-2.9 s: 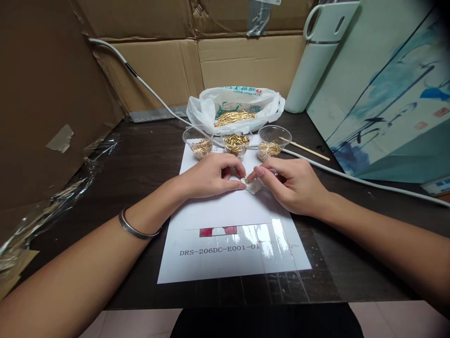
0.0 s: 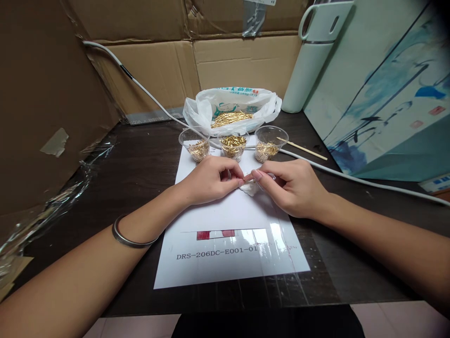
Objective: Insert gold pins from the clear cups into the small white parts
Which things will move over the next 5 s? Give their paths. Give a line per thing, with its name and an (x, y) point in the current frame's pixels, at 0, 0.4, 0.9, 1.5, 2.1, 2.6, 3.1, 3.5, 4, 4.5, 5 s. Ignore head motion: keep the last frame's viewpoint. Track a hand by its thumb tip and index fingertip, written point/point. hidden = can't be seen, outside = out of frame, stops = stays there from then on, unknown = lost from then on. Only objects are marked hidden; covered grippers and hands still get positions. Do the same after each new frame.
right hand: (257, 178)/(259, 188) (257, 171)/(264, 183) (247, 174)/(258, 182) (248, 177)/(259, 184) (246, 177)/(259, 184) (246, 177)/(258, 185) (246, 177)/(256, 186) (243, 178)/(254, 186) (245, 179)/(256, 186) (249, 177)/(260, 186) (262, 184)/(264, 191)

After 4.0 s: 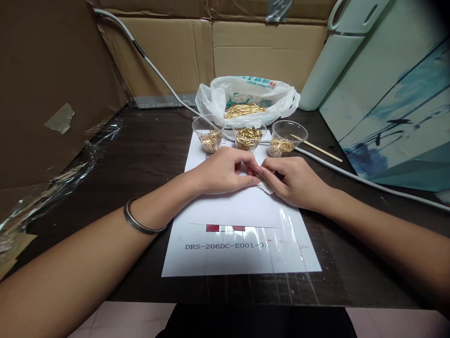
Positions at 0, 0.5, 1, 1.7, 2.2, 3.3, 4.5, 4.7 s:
right hand: (259, 173)/(269, 182) (264, 171)/(273, 182) (279, 179)/(278, 187) (276, 171)/(281, 180) (259, 172)/(270, 181) (258, 176)/(266, 183) (260, 172)/(272, 180) (261, 170)/(272, 180)

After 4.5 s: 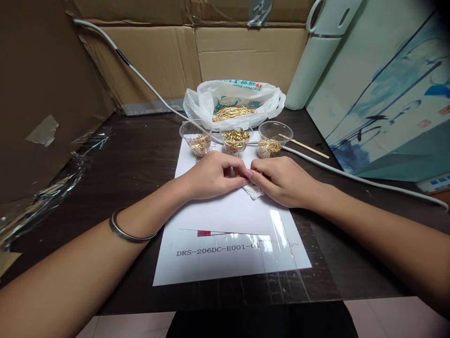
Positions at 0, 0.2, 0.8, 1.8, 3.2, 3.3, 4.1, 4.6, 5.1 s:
left hand: (245, 182)/(249, 181) (248, 182)/(246, 183) (246, 181)/(251, 180) (247, 180)/(250, 179) (250, 172)/(251, 172) (250, 172)/(251, 173) (249, 172)/(252, 172) (250, 173)/(252, 172) (248, 180)/(247, 181)
right hand: (248, 174)/(261, 181) (249, 172)/(262, 181) (249, 173)/(261, 181) (250, 173)/(261, 180) (253, 164)/(266, 176) (253, 164)/(266, 176) (252, 167)/(261, 177) (252, 164)/(266, 175) (254, 167)/(271, 178)

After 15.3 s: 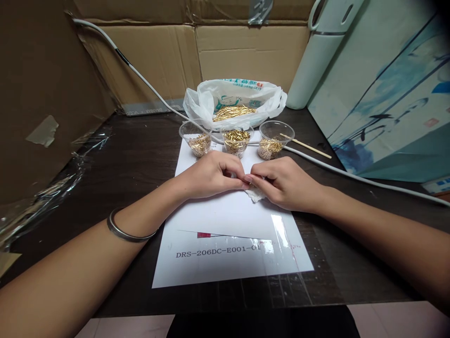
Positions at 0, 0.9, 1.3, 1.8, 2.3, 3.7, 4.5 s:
small white part: (250, 181) (251, 176) (251, 173) (254, 161) stops
left hand: (250, 187)/(251, 187) (250, 188)/(252, 185) (253, 185)/(250, 186) (249, 183)/(246, 185) (248, 173)/(246, 173) (252, 164)/(253, 169) (249, 163)/(249, 175)
right hand: (251, 180)/(264, 190) (250, 179)/(263, 189) (255, 170)/(268, 183) (253, 154)/(269, 173) (252, 156)/(268, 174) (254, 146)/(258, 168) (254, 146)/(261, 169)

